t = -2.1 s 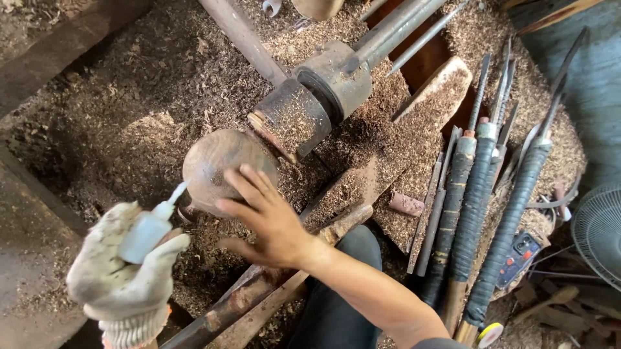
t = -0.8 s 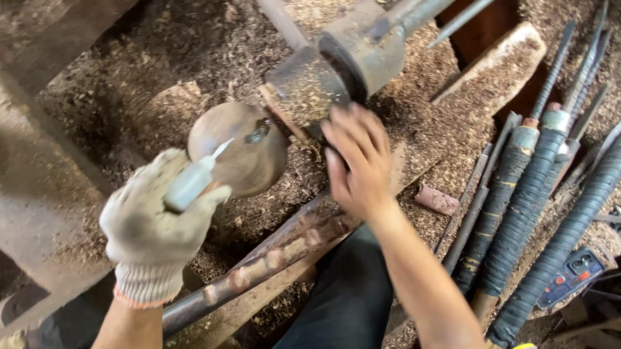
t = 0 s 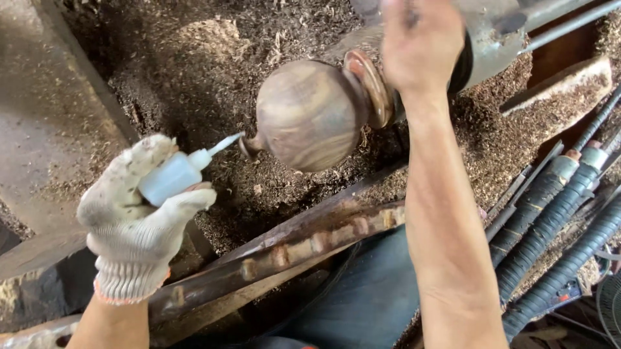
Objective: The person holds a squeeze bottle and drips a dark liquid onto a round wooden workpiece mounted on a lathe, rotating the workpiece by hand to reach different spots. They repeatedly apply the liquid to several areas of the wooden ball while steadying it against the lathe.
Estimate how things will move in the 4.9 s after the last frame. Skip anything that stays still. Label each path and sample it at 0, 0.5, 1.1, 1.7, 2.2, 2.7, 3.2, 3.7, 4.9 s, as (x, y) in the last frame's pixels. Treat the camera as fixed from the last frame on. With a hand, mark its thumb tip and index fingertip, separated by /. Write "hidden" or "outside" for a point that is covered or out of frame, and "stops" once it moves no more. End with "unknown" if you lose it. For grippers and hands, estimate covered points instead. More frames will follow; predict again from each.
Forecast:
small white plastic squeeze bottle: (173, 177) (302, 166) (203, 133) (199, 119) (179, 108) (182, 106) (186, 110) (196, 118) (336, 196)
round wooden workpiece: (309, 115) (309, 121) (309, 121) (309, 121) (309, 121) (309, 121) (309, 121) (309, 121) (330, 119)
left hand: (207, 187)/(165, 143) (333, 178)/(301, 136) (235, 122)/(206, 102) (237, 119)/(192, 85) (214, 97)/(167, 76) (210, 102)/(169, 83) (221, 113)/(174, 85) (232, 123)/(177, 92) (356, 193)/(329, 166)
right hand: outside (481, 107)/(470, 89) (296, 178)/(284, 163) (370, 200)/(369, 179) (309, 124)/(325, 85) (321, 170)/(360, 98) (280, 121)/(293, 61) (282, 188)/(299, 126) (425, 118)/(435, 93)

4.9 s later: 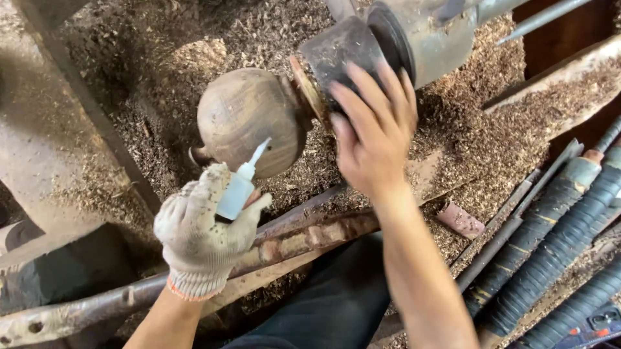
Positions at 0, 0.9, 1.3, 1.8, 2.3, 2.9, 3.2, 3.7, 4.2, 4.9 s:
small white plastic squeeze bottle: (236, 195) (228, 187) (238, 154) (248, 128) (242, 136) (255, 131) (253, 131) (261, 142) (249, 153) (262, 163)
dark cylindrical lathe chuck: (344, 71) (337, 71) (338, 70) (338, 73) (335, 73) stops
left hand: (267, 192)/(221, 167) (252, 190)/(213, 163) (262, 162)/(236, 124) (279, 147)/(244, 101) (265, 148)/(224, 93) (284, 148)/(256, 107) (285, 148)/(256, 106) (289, 163)/(257, 115) (280, 165)/(244, 119) (281, 171)/(256, 125)
right hand: (340, 111)/(338, 84) (306, 60)/(302, 51) (304, 57)/(303, 48) (308, 59)/(304, 46) (331, 44)/(325, 33) (335, 44)/(327, 34) (335, 44)/(327, 34) (337, 43)/(329, 34) stops

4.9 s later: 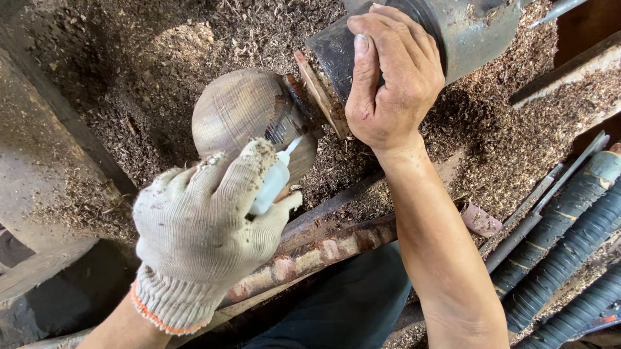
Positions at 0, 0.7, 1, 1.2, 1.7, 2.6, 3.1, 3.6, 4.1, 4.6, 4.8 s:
small white plastic squeeze bottle: (271, 185) (163, 199) (166, 183) outside outside (39, 154) (32, 167) (39, 165) (31, 170) (117, 228) (184, 220)
left hand: (292, 192)/(263, 141) (196, 200)/(149, 168) (189, 187)/(138, 139) (25, 175)/outside (23, 166)/outside (69, 151)/(32, 130) (56, 162)/(14, 140) (71, 158)/(32, 135) (64, 182)/outside (156, 228)/(102, 172) (225, 229)/(167, 172)
right hand: (363, 31)/(356, 21) (395, 65)/(368, 44) (294, 183)/(292, 174) (287, 193)/(286, 185) (251, 155)/(258, 144) (173, 102)/(188, 51) (144, 151)/(175, 96) (232, 207)/(258, 138) (239, 255)/(261, 183) (253, 314)/(264, 291) (383, 238)/(386, 225)

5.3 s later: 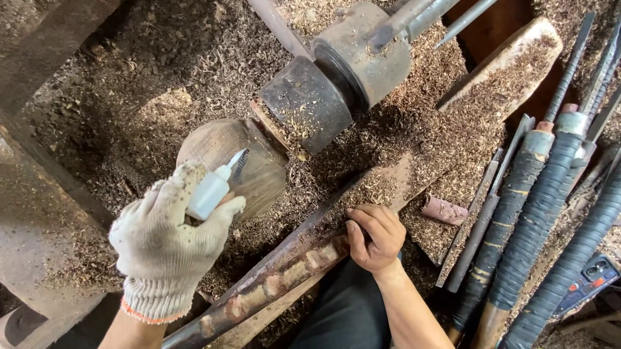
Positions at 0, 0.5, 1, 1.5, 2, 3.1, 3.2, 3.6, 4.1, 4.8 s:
small white plastic squeeze bottle: (209, 193) (226, 169) (242, 179) (232, 192) (197, 194) (150, 214) (156, 219) (113, 203) (86, 207) (45, 223)
round wooden workpiece: (232, 169) (232, 169) (232, 169) (230, 165) hidden (218, 162) (216, 167) (222, 178) stops
left hand: (244, 195)/(201, 178) (256, 177)/(217, 138) (269, 191)/(240, 157) (256, 197)/(219, 166) (225, 189)/(188, 166) (187, 215)/(141, 189) (188, 218)/(147, 194) (134, 201)/(107, 183) (102, 206)/(74, 180) (57, 219)/(34, 197)
right hand: (350, 218)/(352, 213) (352, 217)/(353, 213) (355, 185)/(349, 170) (258, 111)/(255, 100) unknown

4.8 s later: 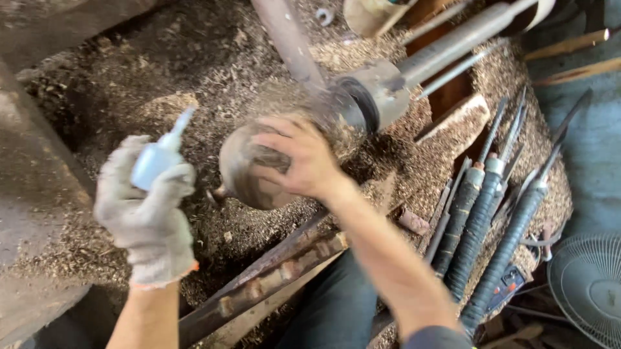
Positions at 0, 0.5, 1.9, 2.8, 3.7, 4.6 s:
small white plastic squeeze bottle: (156, 165) (150, 169) (145, 171) (171, 172) (232, 160) (304, 203)
left hand: (176, 161)/(144, 142) (170, 164)/(138, 148) (164, 162)/(127, 145) (200, 170)/(155, 148) (258, 167)/(224, 138) (306, 225)/(283, 191)
right hand: (268, 176)/(268, 143) (256, 181)/(273, 141) (233, 216)/(229, 165) (286, 199)/(305, 134) (308, 196)/(325, 153) (297, 217)/(314, 187)

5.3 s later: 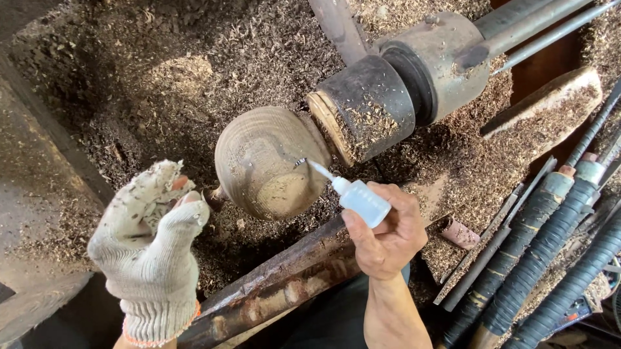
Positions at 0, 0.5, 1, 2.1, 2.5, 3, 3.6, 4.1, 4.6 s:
small white plastic squeeze bottle: (364, 203) (362, 191) (365, 186) (386, 194) (371, 184) (373, 188) (377, 193) (382, 196) (372, 191)
left hand: (194, 197)/(166, 170) (198, 199)/(172, 175) (199, 198)/(169, 174) (294, 175)/(240, 107) (297, 183)/(239, 102) (312, 214)/(254, 121) (310, 215)/(251, 112) (295, 203)/(239, 102) (287, 194)/(242, 95)
right hand: (349, 214)/(373, 190) (349, 198)/(371, 179) (350, 193)/(374, 176) (382, 204)/(397, 182) (363, 193)/(383, 171) (367, 192)/(383, 175) (368, 195)/(383, 179) (377, 199)/(392, 183) (367, 195)/(380, 179)

